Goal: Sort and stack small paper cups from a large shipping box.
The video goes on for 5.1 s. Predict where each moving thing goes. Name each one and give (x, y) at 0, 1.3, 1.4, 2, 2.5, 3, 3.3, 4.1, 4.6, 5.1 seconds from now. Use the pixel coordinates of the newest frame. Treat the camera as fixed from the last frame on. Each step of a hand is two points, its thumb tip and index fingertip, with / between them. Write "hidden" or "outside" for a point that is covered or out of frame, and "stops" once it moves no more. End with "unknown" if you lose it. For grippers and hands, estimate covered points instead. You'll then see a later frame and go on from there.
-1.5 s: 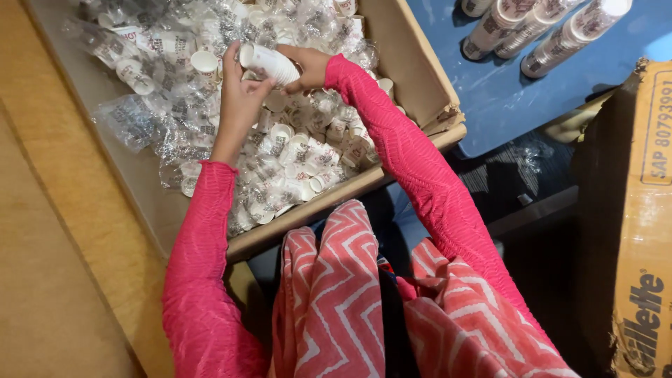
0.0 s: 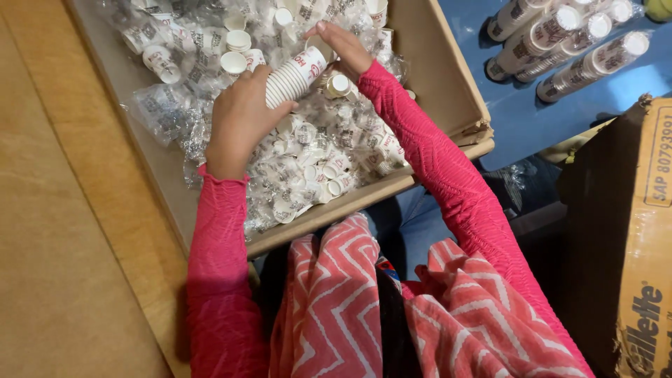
stack of white paper cups: (291, 80) (295, 82) (296, 90) (282, 74) (288, 66) (274, 70) (277, 83) (300, 67) (296, 65) (311, 62)
small white paper cup: hidden (330, 46) (309, 56) (292, 52) hidden hidden hidden hidden hidden hidden
small nested paper cups: hidden hidden hidden hidden hidden (322, 47) (311, 66) hidden hidden hidden
left hand: (292, 106)/(268, 76) (294, 109)/(280, 70) (294, 114)/(281, 75) (288, 98)/(260, 74) (292, 91)/(267, 64) (278, 99)/(249, 74) (273, 110)/(251, 76) (295, 100)/(271, 61) (290, 98)/(268, 59) (300, 97)/(279, 55)
right hand: (317, 31)/(306, 36) (333, 34)/(324, 32) (310, 48)/(298, 41) (310, 50)/(300, 31) (336, 105)/(321, 74) (321, 39)/(322, 40) (305, 65)/(300, 60) (337, 101)/(321, 92) (329, 100)/(316, 88) (331, 132)/(329, 116)

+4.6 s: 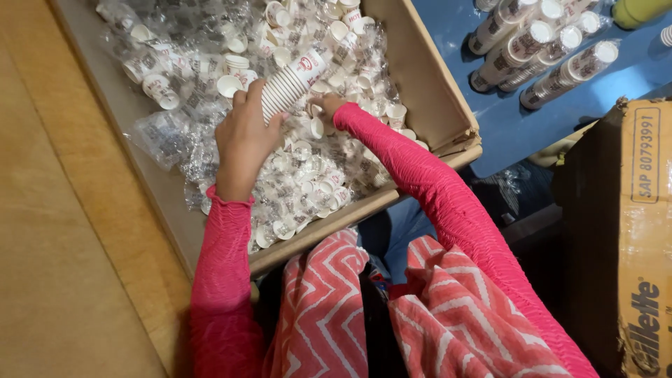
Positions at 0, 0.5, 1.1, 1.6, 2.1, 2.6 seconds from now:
stack of white paper cups: (288, 85) (301, 82) (291, 85) (296, 86) (306, 78) (298, 74)
small white paper cup: hidden hidden (346, 59) (319, 60) hidden hidden
left hand: (283, 117)/(260, 81) (293, 116)/(271, 77) (288, 118)/(264, 83) (291, 117)/(267, 88) (300, 113)/(274, 78) (292, 111)/(266, 76)
right hand: (322, 116)/(309, 105) (325, 147)/(323, 131) (339, 67)/(343, 51) (326, 62)/(324, 51) (338, 146)/(324, 124) (352, 65)/(354, 34)

